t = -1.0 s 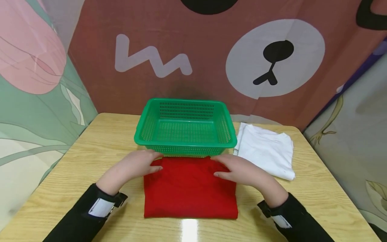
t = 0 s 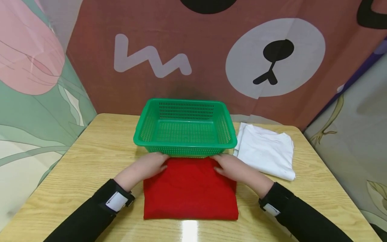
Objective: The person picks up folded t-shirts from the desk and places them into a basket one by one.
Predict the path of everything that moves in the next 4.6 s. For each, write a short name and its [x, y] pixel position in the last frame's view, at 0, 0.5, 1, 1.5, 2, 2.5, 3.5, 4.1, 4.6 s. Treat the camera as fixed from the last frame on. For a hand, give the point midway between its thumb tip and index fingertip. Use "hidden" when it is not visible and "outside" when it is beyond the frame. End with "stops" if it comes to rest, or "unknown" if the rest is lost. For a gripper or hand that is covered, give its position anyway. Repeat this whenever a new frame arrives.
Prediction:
red folded t-shirt: [190, 188] [191, 188] [190, 188] [191, 187] [189, 187] [189, 183] [190, 151] [189, 135] [191, 122]
left hand: [169, 164] [167, 161] [166, 160] [164, 163] [164, 159] [162, 156] [160, 133] [158, 111] [156, 95]
right hand: [214, 163] [213, 163] [214, 161] [215, 161] [217, 159] [219, 155] [226, 135] [230, 114] [232, 100]

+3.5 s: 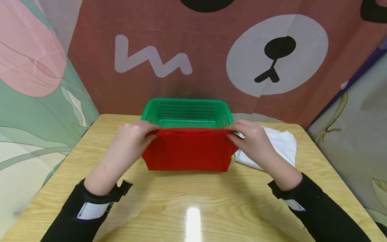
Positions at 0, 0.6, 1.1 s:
red folded t-shirt: [190, 151] [189, 134] [190, 122]
left hand: [161, 133] [158, 111] [156, 95]
right hand: [227, 134] [230, 113] [233, 98]

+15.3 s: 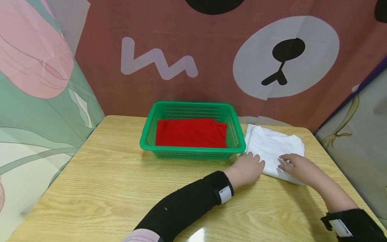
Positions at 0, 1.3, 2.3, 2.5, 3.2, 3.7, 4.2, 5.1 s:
white folded t-shirt: [273, 153] [273, 158] [274, 168] [274, 170] [272, 180] [271, 186] [271, 191] [272, 193]
left hand: [262, 169] [249, 179] [249, 190] [247, 193] [247, 199] [246, 205] [246, 211] [249, 202]
right hand: [281, 163] [280, 178] [282, 192] [282, 195] [281, 206] [281, 212] [281, 219] [282, 217]

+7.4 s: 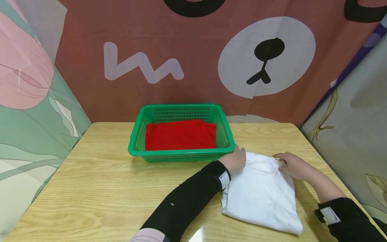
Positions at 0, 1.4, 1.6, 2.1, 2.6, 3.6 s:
white folded t-shirt: [261, 190] [261, 191] [262, 191] [263, 192] [266, 191] [268, 182]
left hand: [243, 160] [243, 158] [245, 158] [247, 157] [251, 160] [248, 152]
right hand: [279, 164] [280, 165] [281, 165] [284, 165] [291, 162] [298, 152]

